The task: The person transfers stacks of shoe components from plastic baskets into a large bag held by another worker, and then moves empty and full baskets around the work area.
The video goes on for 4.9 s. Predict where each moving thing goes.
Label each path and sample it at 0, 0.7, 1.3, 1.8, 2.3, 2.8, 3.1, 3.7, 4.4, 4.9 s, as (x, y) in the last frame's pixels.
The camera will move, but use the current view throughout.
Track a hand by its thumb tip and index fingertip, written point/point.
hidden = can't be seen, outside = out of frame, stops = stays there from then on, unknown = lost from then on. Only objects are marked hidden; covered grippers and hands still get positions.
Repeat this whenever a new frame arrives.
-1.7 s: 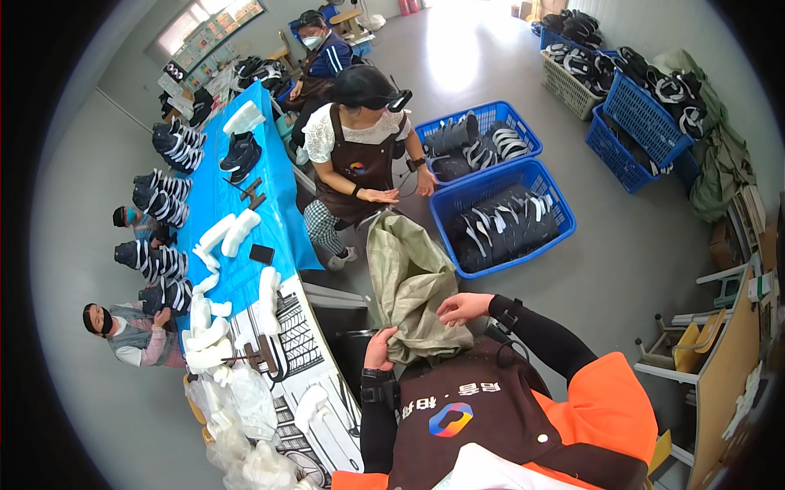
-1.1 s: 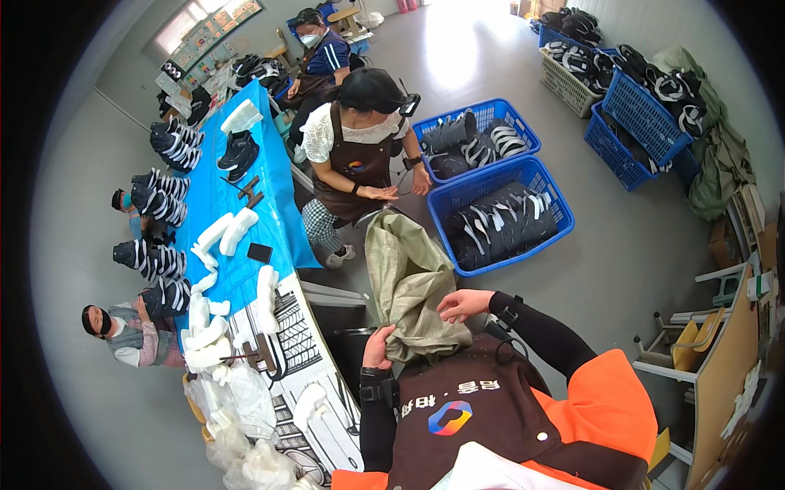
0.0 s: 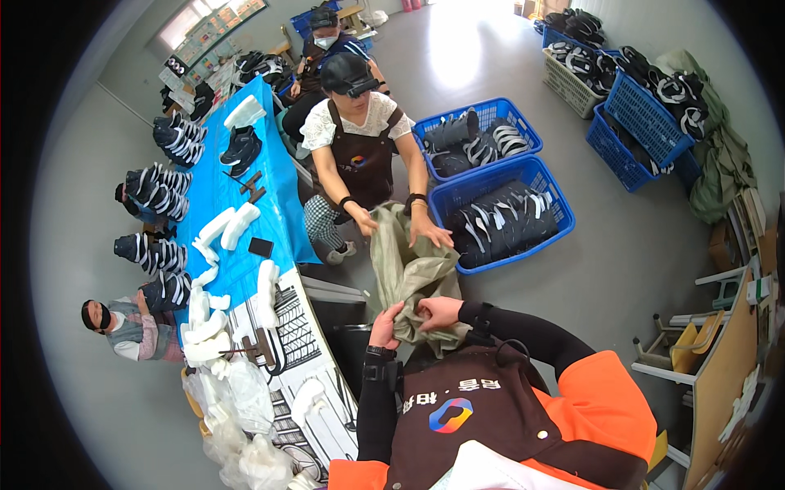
large green woven bag: (411, 276) (387, 251) (385, 258) (387, 258) (363, 255) (354, 273) stops
left hand: (398, 305)/(407, 303) (290, 276)/(299, 270) (295, 285)/(302, 281) (309, 289)/(317, 284) (324, 301)/(325, 297) (460, 246)/(438, 230) (387, 176)/(364, 169) (458, 193)/(444, 192) (487, 242)/(464, 247) (491, 249)/(478, 244)
right hand: (422, 327)/(419, 309) (487, 232)/(475, 225) (480, 228)/(465, 223) (492, 240)/(476, 238) (471, 252)/(469, 250) (506, 225)/(507, 231) (515, 213)/(514, 217) (529, 211)/(531, 215) (543, 214)/(544, 218) (545, 208)/(543, 206)

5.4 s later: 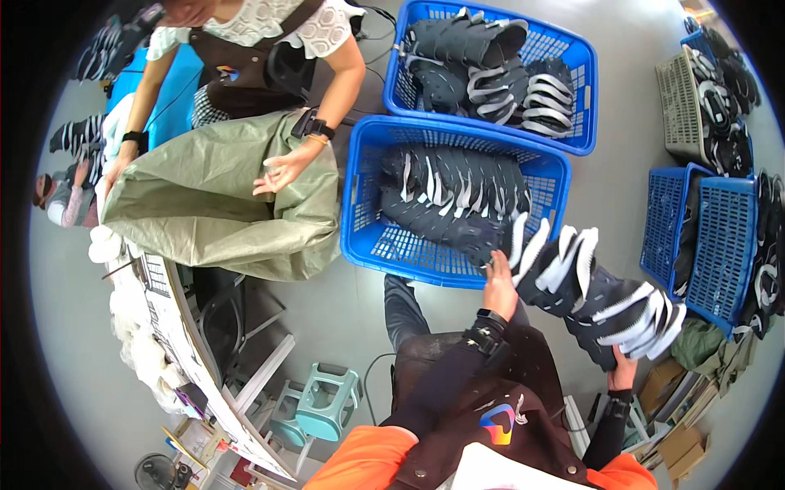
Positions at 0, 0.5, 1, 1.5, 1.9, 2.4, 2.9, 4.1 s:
stack of black shoe uppers: (577, 284) (516, 251) (379, 207) (360, 190) (289, 170) (243, 170) (255, 220) hidden
left hand: (501, 279)/(497, 251) (404, 269)/(378, 229) (283, 251)/(249, 223) (268, 238)/(234, 214) (242, 222)/(216, 205) (229, 227)/(229, 226) (254, 295)/(252, 288) (424, 182)/(417, 183)
right hand: (615, 346)/(627, 330) (588, 333)/(609, 305) (503, 299)/(534, 253) (488, 304)/(518, 254) (359, 263)/(368, 228) (236, 242)/(240, 218) (278, 275)/(273, 249) (506, 197)/(506, 189)

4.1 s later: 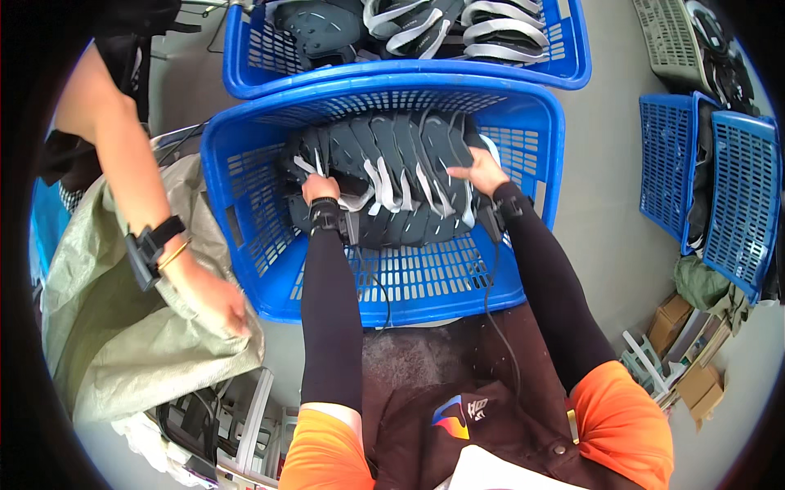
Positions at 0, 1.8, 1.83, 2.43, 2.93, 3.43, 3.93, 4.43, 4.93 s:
blue plastic basket: (386, 196) (386, 196) (386, 196) (386, 196) (386, 196) (386, 196) (386, 196) (386, 196) (406, 203)
stack of black shoe uppers: (392, 224) (397, 203) (416, 196) (402, 201) (580, 392) (115, 377) hidden hidden hidden
left hand: (334, 178)/(326, 181) (344, 209)/(308, 217) (337, 201)/(305, 218) (311, 208)/(323, 204) (344, 286)/(369, 244) (151, 370)/(168, 355) unknown
right hand: (454, 173)/(453, 159) (491, 198)/(507, 200) (493, 194)/(510, 196) (462, 217)/(469, 209) (706, 415)/(749, 376) (168, 382)/(182, 366) (200, 430)/(143, 395) (555, 284)/(564, 275) (536, 262)/(543, 251)

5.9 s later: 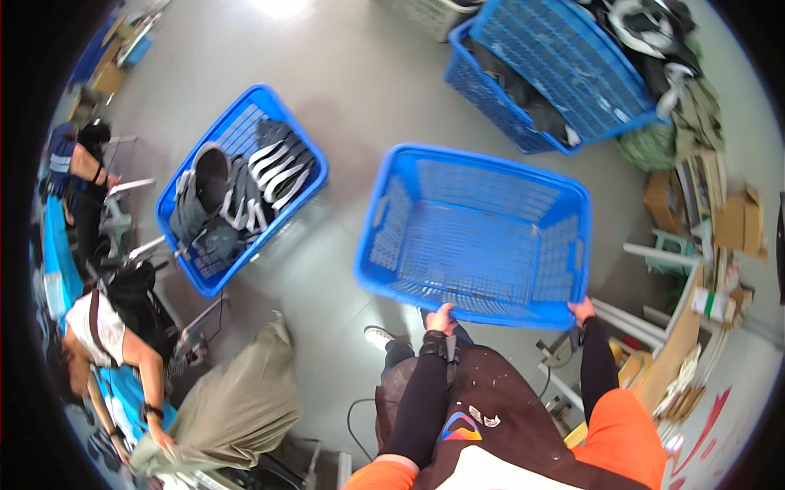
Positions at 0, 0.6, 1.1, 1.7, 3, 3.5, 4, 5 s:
blue plastic basket: (476, 239) (422, 247) (375, 415) outside stops
stack of black shoe uppers: (202, 190) (202, 190) (202, 190) (202, 190) (209, 188) (210, 201) (182, 197) (235, 459)
left hand: (449, 303)/(451, 307) (435, 301)/(439, 305) (462, 411)/(460, 404) (338, 390)/(343, 385) (242, 208)/(232, 206) (172, 238)/(187, 231) (175, 267)/(182, 254) outside
right hand: (568, 304)/(572, 292) (569, 226)/(567, 220) (420, 325)/(414, 311) (313, 271)/(320, 262) (243, 172)/(244, 160) (227, 160)/(230, 154) (199, 153)/(197, 150) (216, 467)/(207, 469)

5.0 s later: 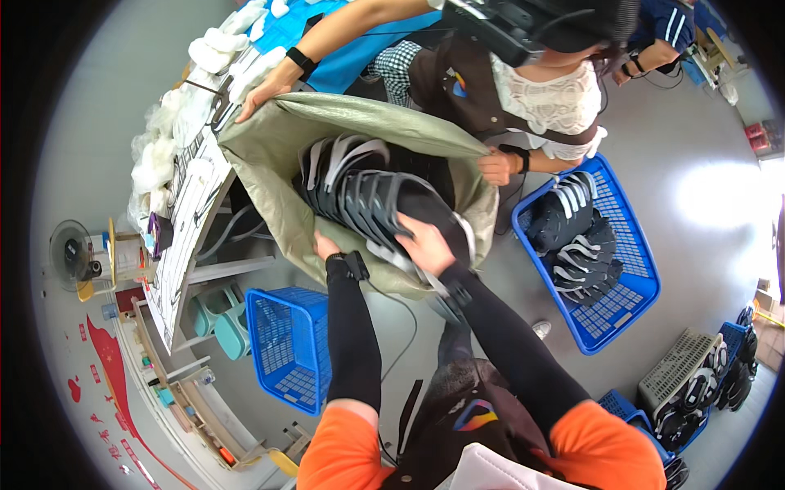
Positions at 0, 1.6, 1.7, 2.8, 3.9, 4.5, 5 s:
large green woven bag: (356, 196) (439, 184) (438, 183) (433, 218) (428, 181) stops
stack of black shoe uppers: (380, 202) (459, 213) stops
stack of black shoe uppers: (567, 230) (567, 230) (567, 230) (567, 230) (567, 230) (567, 230) (630, 250)
left hand: (315, 228)/(311, 231) (482, 271)/(463, 257) (477, 271)/(460, 257) (478, 365)/(484, 349) (527, 354)/(533, 332) (596, 268)/(571, 251) (598, 225)/(586, 216)
right hand: (402, 238)/(395, 214) (677, 371)/(652, 341) (654, 362)/(644, 350) (595, 449)/(612, 457) (617, 419)/(615, 429) (640, 318)/(624, 327) (628, 300)/(623, 297)

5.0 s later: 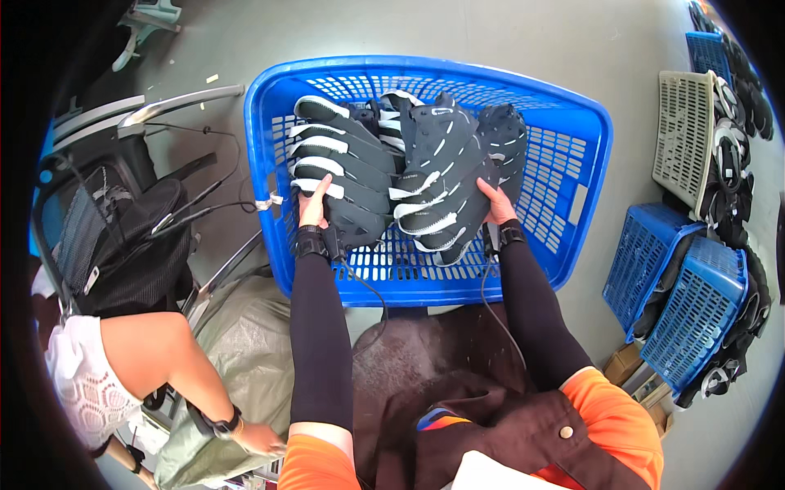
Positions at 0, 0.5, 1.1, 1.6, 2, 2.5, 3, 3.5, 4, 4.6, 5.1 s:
stack of black shoe uppers: (395, 178) (482, 204) outside outside (227, 474) (198, 418) (206, 408) (206, 408) (206, 408) hidden hidden
stack of black shoe uppers: (500, 145) (500, 145) (500, 145) (500, 145) (500, 145) (500, 145) (500, 145) (500, 145) (500, 145) (461, 165) (473, 164)
left hand: (344, 179)/(332, 178) (355, 206)/(353, 180) (334, 466)/(295, 438) outside (185, 422)/(176, 408) (218, 425)/(211, 429) (266, 488)/outside (356, 465)/(391, 463) (436, 249)/(423, 256) (434, 140)/(388, 163) (419, 186)/(397, 171)
right hand: (489, 184)/(482, 178) (606, 283)/(613, 235) unknown

